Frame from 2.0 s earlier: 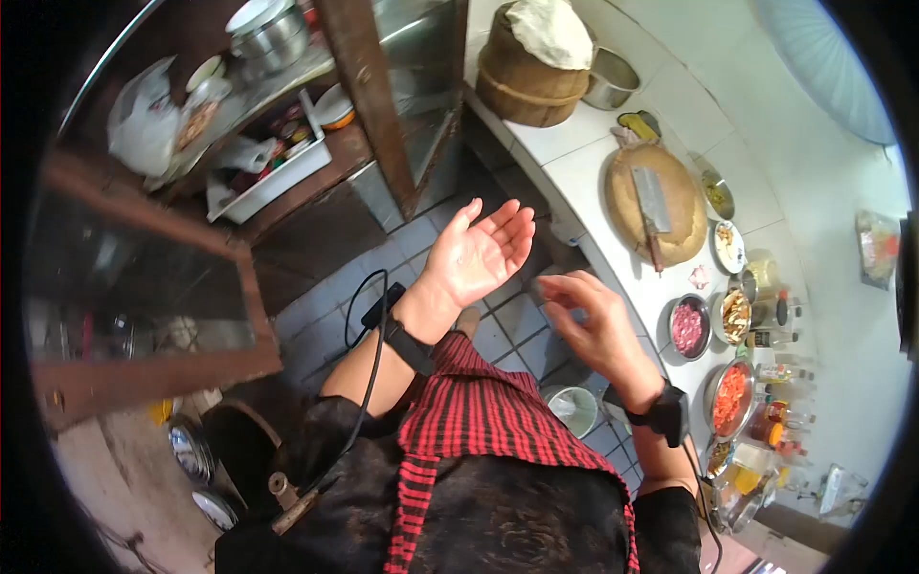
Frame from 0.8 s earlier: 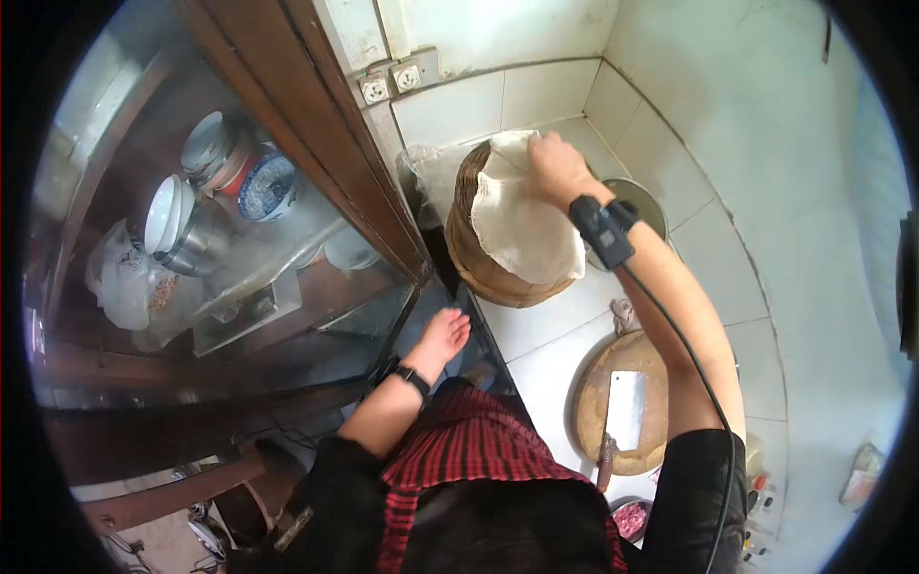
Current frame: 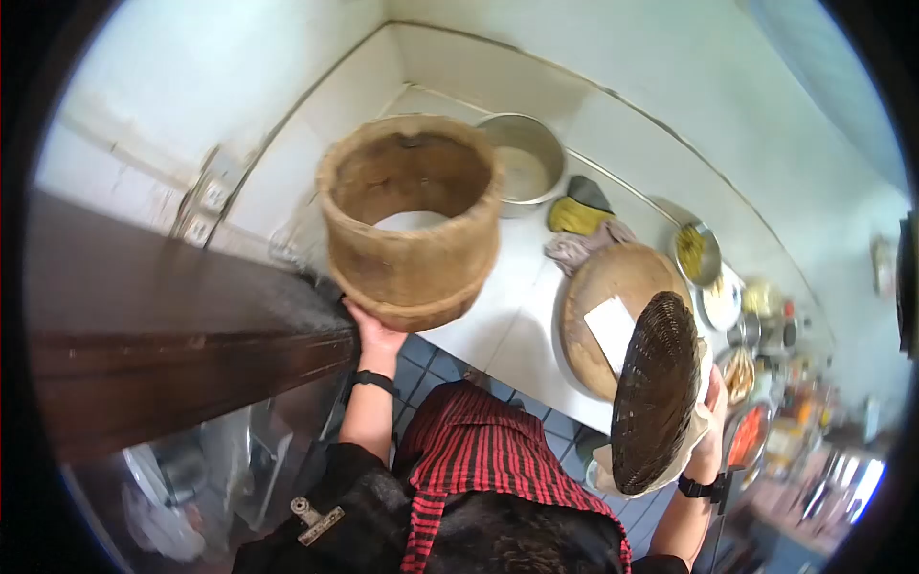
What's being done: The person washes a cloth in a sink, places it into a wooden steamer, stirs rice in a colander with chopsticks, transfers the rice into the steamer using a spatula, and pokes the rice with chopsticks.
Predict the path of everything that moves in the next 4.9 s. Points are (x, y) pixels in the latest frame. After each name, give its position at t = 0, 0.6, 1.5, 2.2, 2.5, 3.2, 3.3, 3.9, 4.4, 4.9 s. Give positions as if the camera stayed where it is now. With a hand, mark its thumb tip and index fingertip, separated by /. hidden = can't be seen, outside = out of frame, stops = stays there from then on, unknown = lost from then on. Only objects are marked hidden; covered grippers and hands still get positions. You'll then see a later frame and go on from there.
wooden steamer barrel: (412, 222) (593, 423) outside outside outside hidden hidden outside outside outside
white steamer cloth: (692, 416) outside outside outside outside hidden hidden hidden hidden hidden
conical woven bamboo steamer insert: (653, 390) (678, 553) outside outside hidden hidden hidden hidden hidden hidden
left hand: (344, 296)/(379, 274) (505, 476)/(451, 436) outside/(727, 567) outside outside unknown
right hand: (696, 401)/(695, 357) (682, 565)/(691, 555) outside outside outside outside outside outside outside outside

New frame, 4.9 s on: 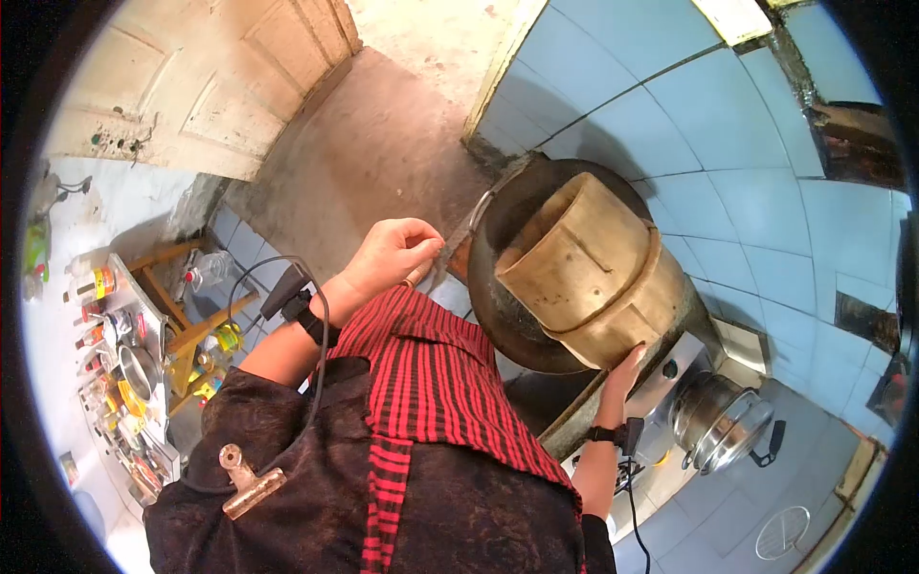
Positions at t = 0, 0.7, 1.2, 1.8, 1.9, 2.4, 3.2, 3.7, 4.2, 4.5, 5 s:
wooden steamer barrel: (593, 270) (593, 272) (592, 274) (593, 272) (589, 272) (589, 273) (588, 278) (600, 278) (602, 294) (633, 337) (621, 311)
left hand: (436, 244)/(435, 244) (409, 253)/(410, 255) (391, 251)/(395, 253) (382, 252)/(385, 253) (382, 253)/(385, 256) (378, 260)/(383, 260) (381, 264)/(385, 266) (389, 272)/(393, 273) (414, 291)/(415, 290) (428, 323)/(426, 321) (441, 350)/(440, 344)
right hand: (640, 347)/(632, 345) (649, 336)/(638, 329) (651, 341)/(651, 332) (662, 331)/(653, 319) (651, 342)/(641, 331) (667, 317)/(651, 304) (659, 341)/(645, 328) (666, 349)/(645, 338) (646, 336)/(634, 319) (625, 371)/(621, 358) (654, 325)/(625, 325)

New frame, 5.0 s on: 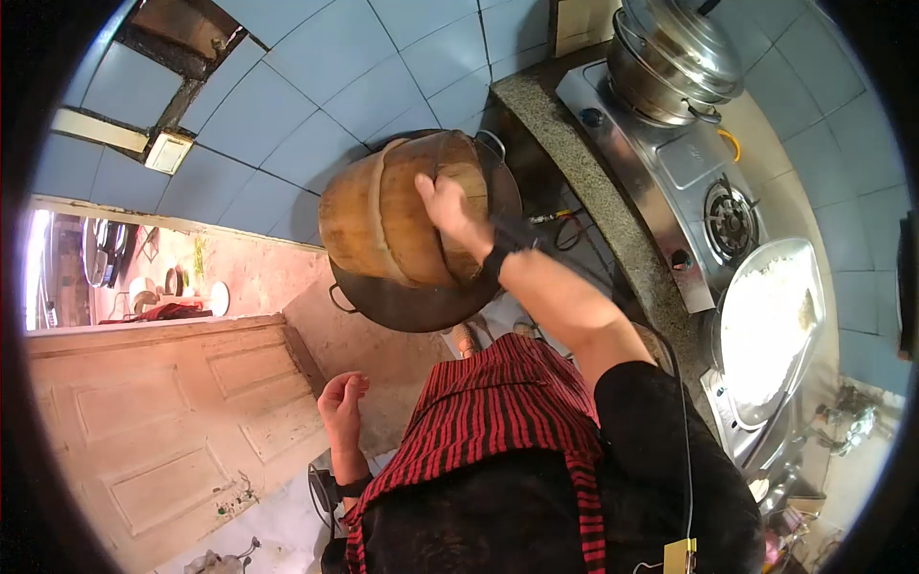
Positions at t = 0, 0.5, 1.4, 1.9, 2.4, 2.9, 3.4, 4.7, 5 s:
wooden steamer barrel: (402, 210) (394, 216) (357, 214) (365, 216) (374, 226) (383, 387) stops
white steamer cloth: hidden hidden hidden hidden hidden (749, 504) (749, 504) (769, 471) (761, 425)
chrome faucet lever: hidden hidden hidden hidden hidden hidden (823, 519) (838, 427) (839, 419)
left hand: (354, 377)/(359, 375) (344, 382)/(349, 381) (295, 369)/(301, 366) (301, 358)/(307, 356) (325, 359)/(331, 357) (455, 473)/(459, 471) (718, 555)/(719, 550) (838, 421)/(835, 412) (768, 411)/(770, 414)
right hand: (418, 176)/(432, 199) (432, 251)/(448, 251) (344, 228)/(343, 203) (394, 285)/(384, 280) (397, 297)/(388, 291) (547, 512)/(553, 504) (722, 534)/(735, 528) (781, 470)/(780, 463) (764, 431)/(772, 420)

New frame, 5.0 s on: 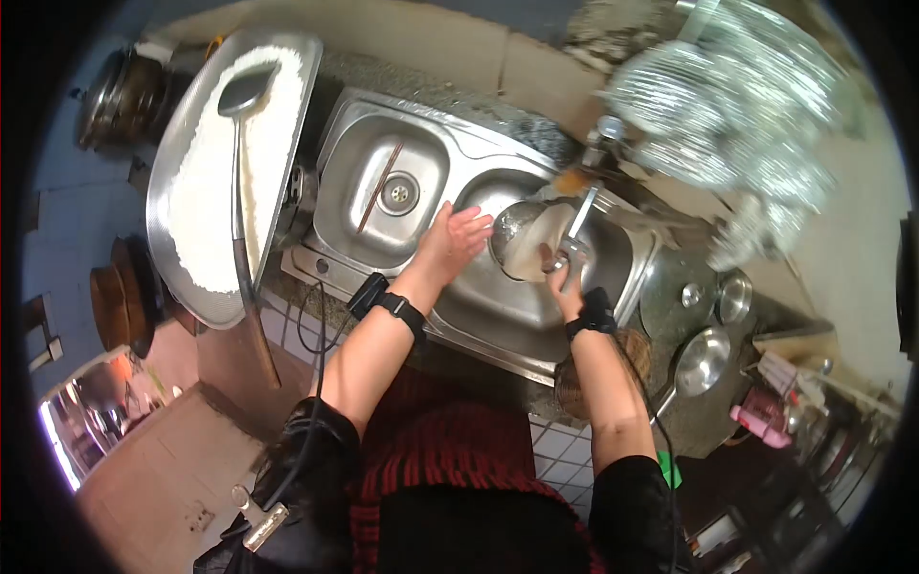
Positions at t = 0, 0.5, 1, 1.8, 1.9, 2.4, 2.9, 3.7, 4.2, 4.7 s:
white steamer cloth: (536, 241) (526, 267) (528, 245) (532, 253) (519, 269) (517, 222) (505, 241) (509, 232) (517, 237) (518, 219)
left hand: (449, 203)/(482, 210) (451, 208)/(479, 209) (474, 202)/(495, 200) (524, 218)/(535, 227) (509, 248)/(493, 235) (485, 252)/(481, 246) (499, 222)/(517, 235) (493, 207)/(492, 212) (498, 204)/(510, 215) (501, 204)/(514, 218)
right hand: (545, 250)/(559, 228) (527, 267)/(534, 259) (512, 225)/(498, 224) (546, 224)/(542, 218) (528, 263)/(535, 246) (520, 226)/(525, 199) (504, 228)/(503, 222) (504, 229)/(510, 231) (514, 214)/(515, 222) (503, 214)/(507, 209)

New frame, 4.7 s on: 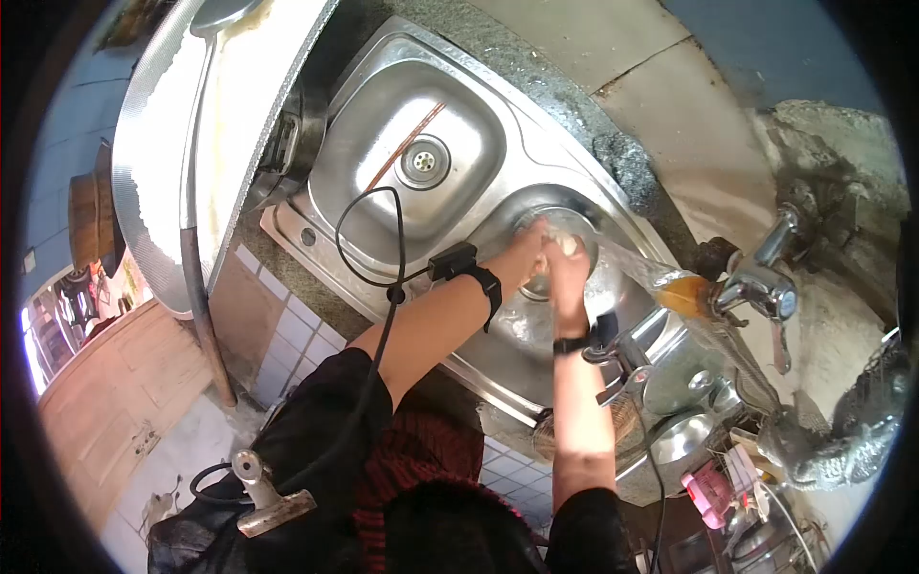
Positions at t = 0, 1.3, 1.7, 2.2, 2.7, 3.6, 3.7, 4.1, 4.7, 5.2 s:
white steamer cloth: (560, 245) hidden (637, 443) (601, 449) (621, 427) (666, 368) (656, 379) (623, 415) (535, 489) (475, 486)
conical woven bamboo steamer insert: (574, 428) (574, 428) (574, 428) (573, 414) (609, 242) (544, 254) (539, 247) (429, 341) (378, 318) (347, 355)
chrome faucet lever: (778, 319) (784, 298) (781, 311) (781, 311) (781, 311) (781, 311) (781, 311) (777, 273) (766, 284) (766, 284)
left hand: (547, 221)/(555, 240) (770, 328)/(777, 285) (696, 324)/(696, 278) (575, 378)/(560, 372) (586, 190)/(593, 202) (552, 241)/(533, 212) (537, 256)/(512, 218) (401, 290)/(419, 286) (327, 311)/(332, 300) (358, 341)/(355, 327)
right hand: (548, 240)/(554, 232) (637, 240)/(616, 226) (642, 434)/(655, 415) (592, 449)/(607, 444) (650, 308)/(662, 284) (705, 339)/(674, 352) (742, 401)/(734, 385) (747, 281)/(748, 329) (528, 498)/(552, 432) (480, 450)/(472, 473)

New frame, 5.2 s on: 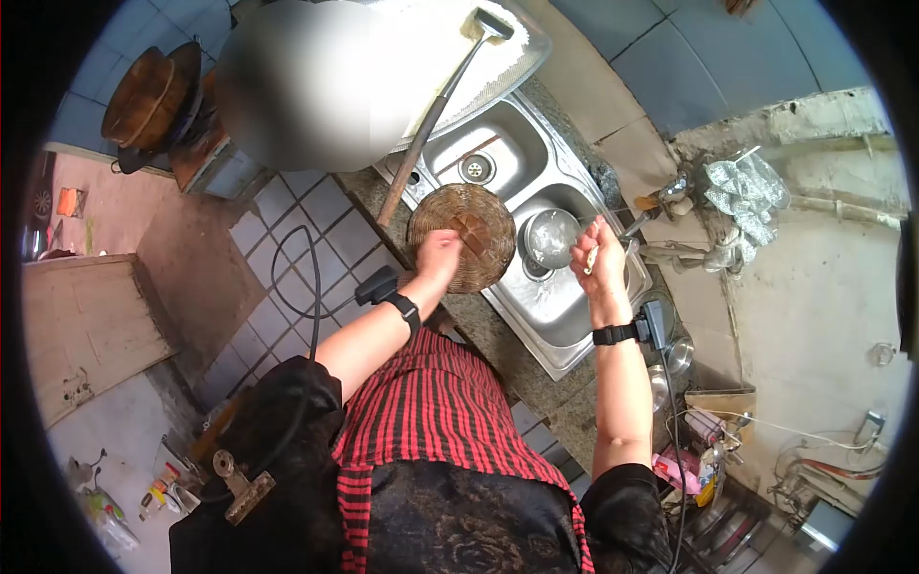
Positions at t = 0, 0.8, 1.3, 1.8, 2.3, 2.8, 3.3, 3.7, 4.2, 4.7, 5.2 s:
white steamer cloth: (590, 258) (529, 264) (501, 275) (482, 197) (460, 233) (438, 260) (235, 297) (141, 305) (93, 271) (60, 203) (108, 99)
conical woven bamboo steamer insert: (462, 237) (460, 235) (460, 235) (460, 235) hidden hidden hidden hidden hidden hidden (77, 135)
left hand: (457, 241)/(454, 234) (504, 231)/(503, 230) (463, 285)/(461, 274) (430, 214)/(429, 211) (410, 258)/(411, 251) (371, 239)/(391, 254) (201, 323)/(218, 309) (128, 341)/(139, 321) (88, 289)/(99, 270) (56, 225)/(65, 204) (79, 210)/(79, 209)
right hand: (601, 216)/(596, 234) (552, 292)/(555, 279) (543, 253)/(539, 257) (545, 229)/(546, 231) (511, 267)/(519, 263) (512, 250)/(497, 254) (280, 301)/(293, 300) (175, 281)/(180, 281) (88, 266)/(88, 252) (58, 192)/(56, 185) (104, 90)/(110, 80)

